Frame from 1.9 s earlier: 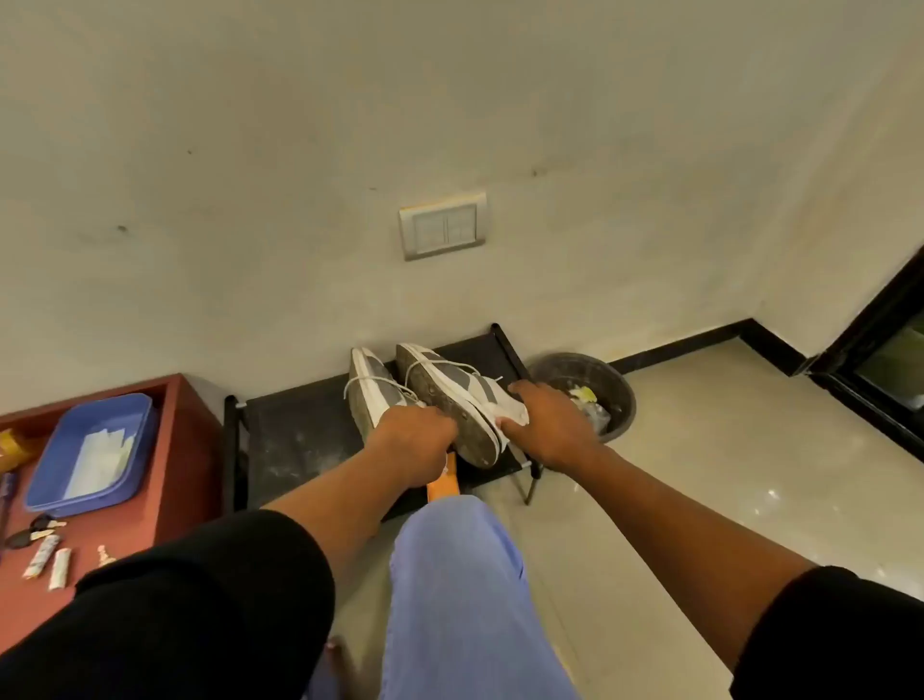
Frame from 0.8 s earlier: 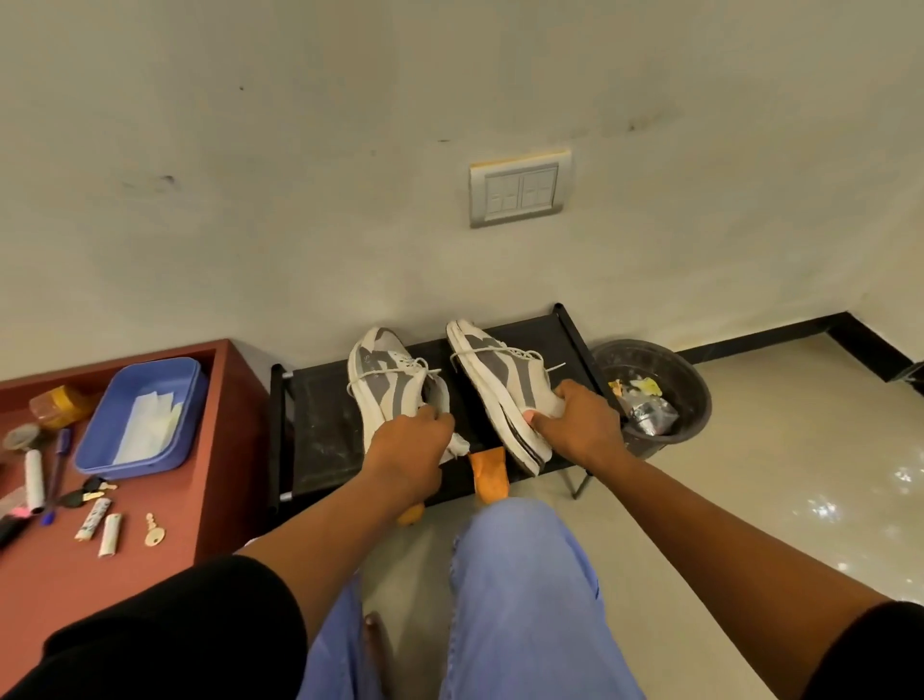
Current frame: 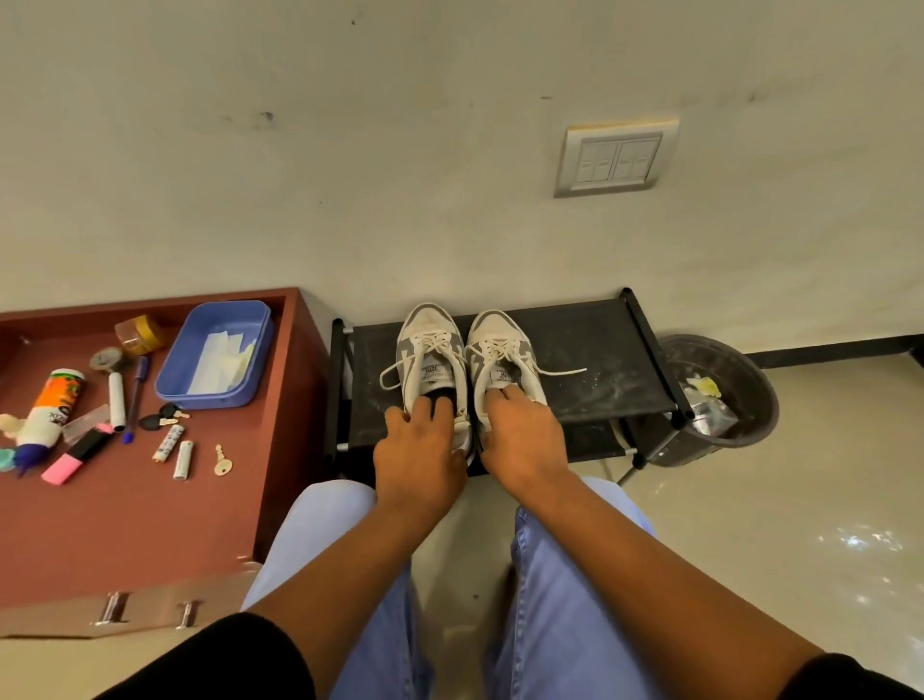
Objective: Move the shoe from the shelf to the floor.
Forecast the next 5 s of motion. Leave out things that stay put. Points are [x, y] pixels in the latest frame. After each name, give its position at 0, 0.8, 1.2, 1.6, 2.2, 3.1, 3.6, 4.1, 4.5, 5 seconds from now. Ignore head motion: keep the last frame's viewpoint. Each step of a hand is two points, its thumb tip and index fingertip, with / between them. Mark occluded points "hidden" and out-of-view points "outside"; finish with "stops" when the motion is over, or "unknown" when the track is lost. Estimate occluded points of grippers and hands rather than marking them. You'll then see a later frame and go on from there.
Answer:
white and grey sneaker: [433, 375] [433, 380] [431, 380] [314, 316] outside outside outside outside outside outside
white and grey sneaker: [505, 375] [505, 377] [504, 368] [422, 301] outside outside outside outside outside outside
left hand: [458, 453]/[443, 418] [446, 445]/[448, 447] [450, 425]/[438, 434] [312, 407]/[319, 402] outside outside outside outside outside outside
right hand: [486, 431]/[490, 400] [511, 433]/[501, 421] [509, 423]/[505, 413] [407, 388]/[402, 370] outside outside outside outside outside outside

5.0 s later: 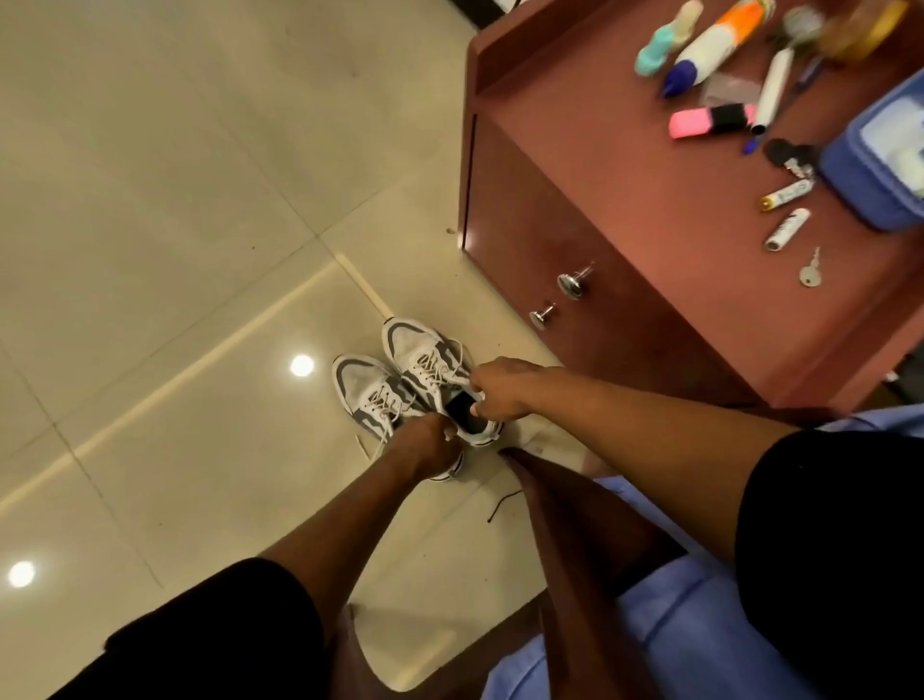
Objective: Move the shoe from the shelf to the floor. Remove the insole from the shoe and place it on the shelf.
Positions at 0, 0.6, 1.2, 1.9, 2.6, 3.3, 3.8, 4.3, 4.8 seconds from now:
orange insole with dark stains: [904, 485] [904, 485] [904, 485] [904, 485] [855, 463] [873, 457] outside outside outside
left hand: [452, 439]/[456, 430] [731, 353]/[707, 326] outside outside/[889, 499] [863, 476]/[835, 448] outside/[855, 449] outside outside outside
right hand: [473, 405]/[479, 390] [797, 292]/[804, 286] outside outside [914, 526]/outside [910, 516]/outside outside outside outside

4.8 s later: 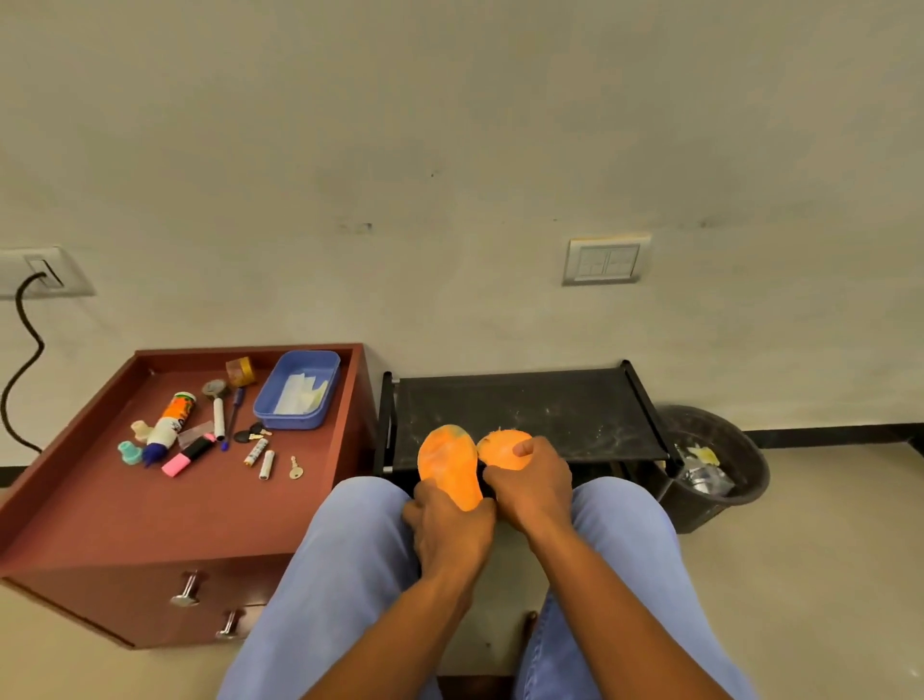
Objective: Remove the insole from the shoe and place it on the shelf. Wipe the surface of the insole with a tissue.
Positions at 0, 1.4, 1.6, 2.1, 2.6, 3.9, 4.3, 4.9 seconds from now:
orange insole with dark stains: [452, 473] [438, 406] [439, 408] [439, 408] [440, 406] [441, 418] stops
orange insole: [505, 453] [492, 392] [492, 394] [493, 394] [491, 389] [486, 379] stops
yellowish white tissue: [313, 395] [313, 395] [313, 395] [313, 395] [313, 395] [322, 384] [347, 349] [461, 371]
left hand: [481, 493]/[442, 485] [470, 437]/[430, 417] [466, 447]/[430, 420] [472, 447]/[437, 424] [470, 435]/[439, 415] [310, 390]/[317, 397] [333, 355]/[343, 346] [435, 386]/[435, 390]
right hand: [485, 469]/[514, 447] [482, 418]/[502, 399] [485, 425]/[502, 407] [487, 436]/[501, 417] [478, 423]/[491, 406] [437, 433]/[440, 413] [427, 398]/[428, 384] [457, 361]/[462, 360]

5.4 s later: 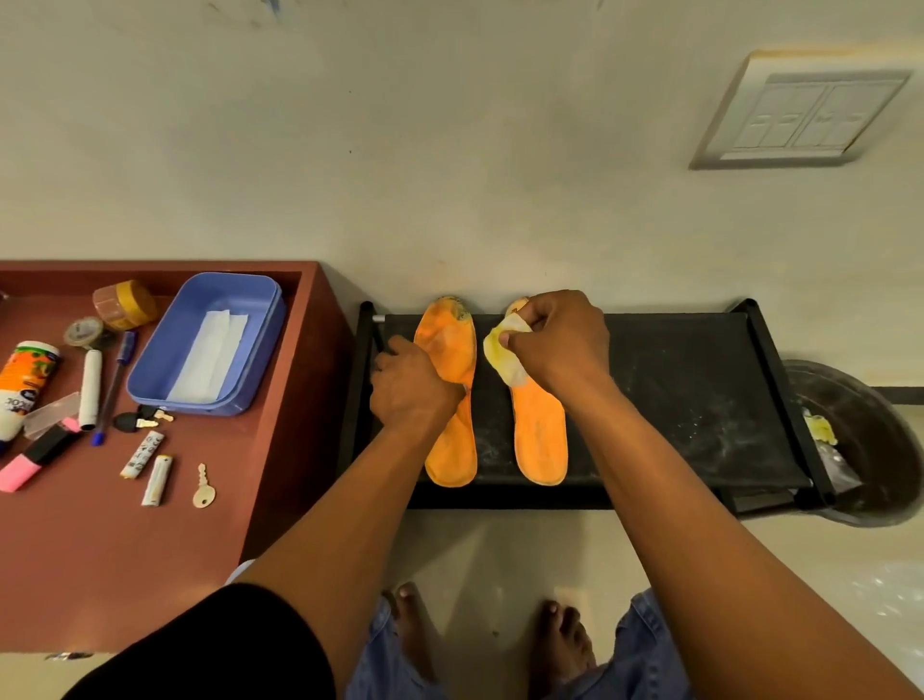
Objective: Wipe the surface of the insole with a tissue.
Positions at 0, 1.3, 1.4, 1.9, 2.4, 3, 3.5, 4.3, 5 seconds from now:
orange insole with dark stains: [450, 390] [467, 339] [468, 340] [469, 360] [459, 360] [461, 363] [431, 341] [430, 364] [441, 373]
yellowish white tissue: [505, 348] [479, 286] [481, 287] [465, 303] [445, 323] [499, 284] [423, 336] [414, 352] [455, 326]
left hand: [469, 388]/[396, 351] [424, 273]/[480, 280] [425, 269]/[481, 277] [435, 273]/[495, 291] [415, 270]/[476, 294] [438, 269]/[481, 292] [385, 259]/[446, 281] [401, 268]/[455, 295] [429, 270]/[476, 302]
right hand: [501, 330]/[513, 321] [469, 293]/[469, 283] [473, 291]/[475, 277] [467, 290]/[463, 288] [443, 309]/[435, 300] [503, 278]/[501, 272] [432, 338]/[416, 331] [418, 339]/[403, 329] [456, 312]/[446, 306]

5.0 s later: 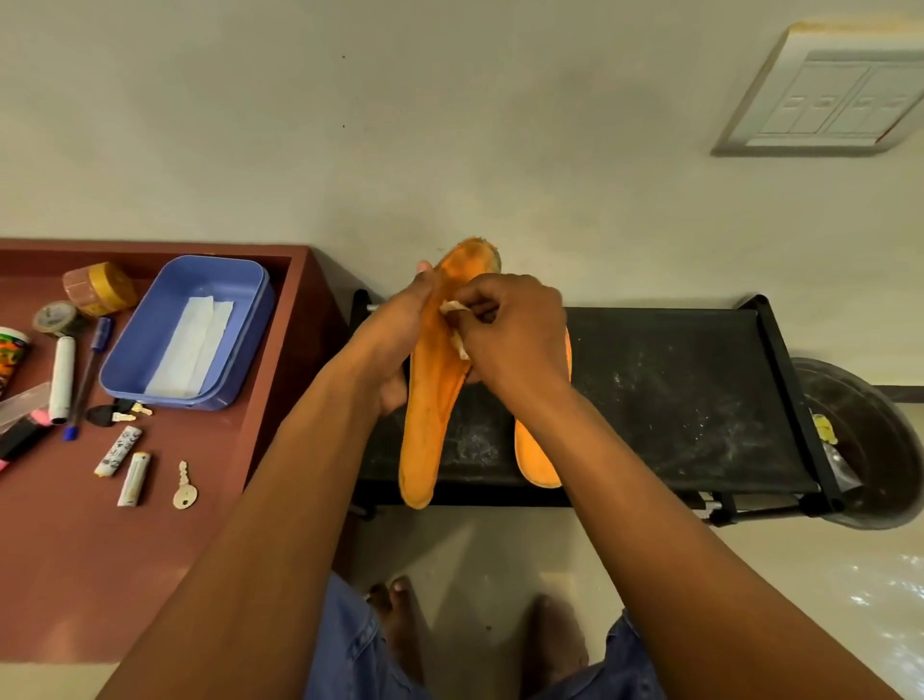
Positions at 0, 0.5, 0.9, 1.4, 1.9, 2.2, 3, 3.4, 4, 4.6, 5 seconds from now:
orange insole with dark stains: [439, 371] [419, 345] [461, 367] [424, 345] [474, 373] [440, 331] [466, 338] [419, 309] [491, 366] [452, 325] [448, 316]
yellowish white tissue: [455, 320] [426, 348] [513, 296] [423, 356] [520, 292] [441, 338] [478, 325] [437, 382] [519, 312] [443, 378] [436, 370]
left hand: [428, 259]/[478, 295] [373, 252]/[431, 273] [456, 262]/[494, 302] [380, 259]/[441, 286] [470, 270]/[507, 304] [396, 251]/[461, 273] [453, 274]/[514, 293] [394, 261]/[451, 273] [482, 301]/[524, 321] [432, 299]/[482, 305] [425, 290]/[480, 307]
right hand: [456, 305]/[446, 298] [420, 332]/[418, 332] [524, 279]/[515, 271] [408, 342]/[409, 335] [526, 270]/[527, 263] [428, 318]/[431, 310] [460, 297]/[472, 298] [419, 374]/[419, 352] [517, 292]/[521, 293] [424, 368]/[421, 352] [414, 357]/[421, 347]

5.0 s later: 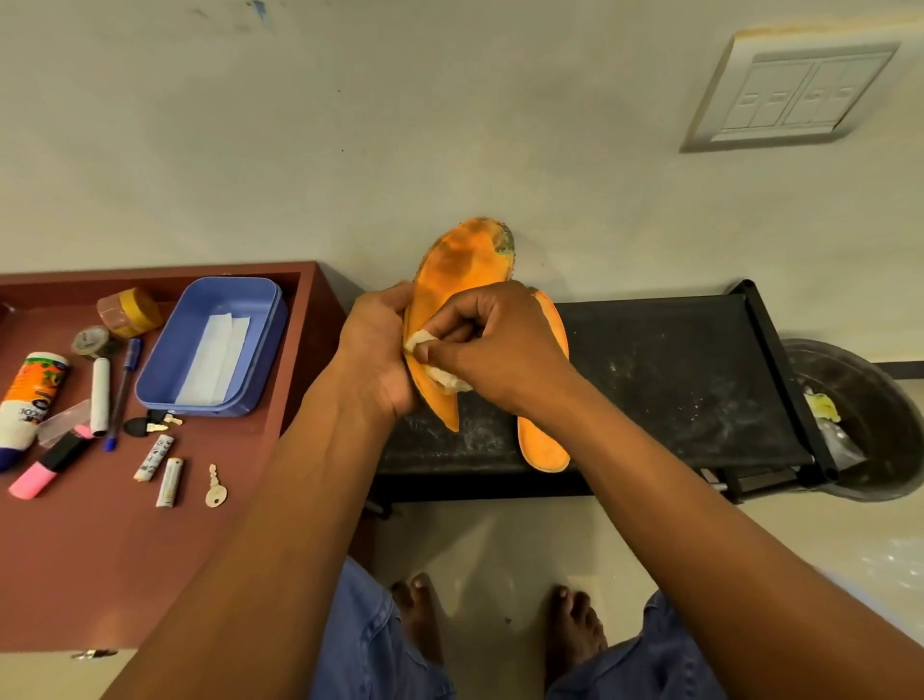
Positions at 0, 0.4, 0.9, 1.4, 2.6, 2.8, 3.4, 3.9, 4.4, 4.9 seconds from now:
orange insole with dark stains: [445, 315] [466, 337] [426, 298] [467, 330] [418, 318] [427, 322] [424, 324] [421, 325] [416, 319] [411, 321]
yellowish white tissue: [436, 362] [473, 321] [442, 382] [493, 317] [442, 378] [440, 374] [432, 387] [441, 378] [454, 377] [460, 396]
left hand: [423, 292]/[474, 304] [441, 288]/[492, 309] [398, 289]/[434, 297] [451, 294]/[495, 287] [402, 320]/[428, 312] [424, 328]/[460, 320] unknown
right hand: [416, 352]/[421, 342] [464, 301]/[465, 301] [416, 369]/[420, 351] [484, 304]/[487, 296] [424, 365]/[420, 346] [420, 359]/[420, 348] [416, 378]/[401, 358] [422, 369]/[419, 351] [428, 353]/[434, 349] [434, 381]/[434, 366]

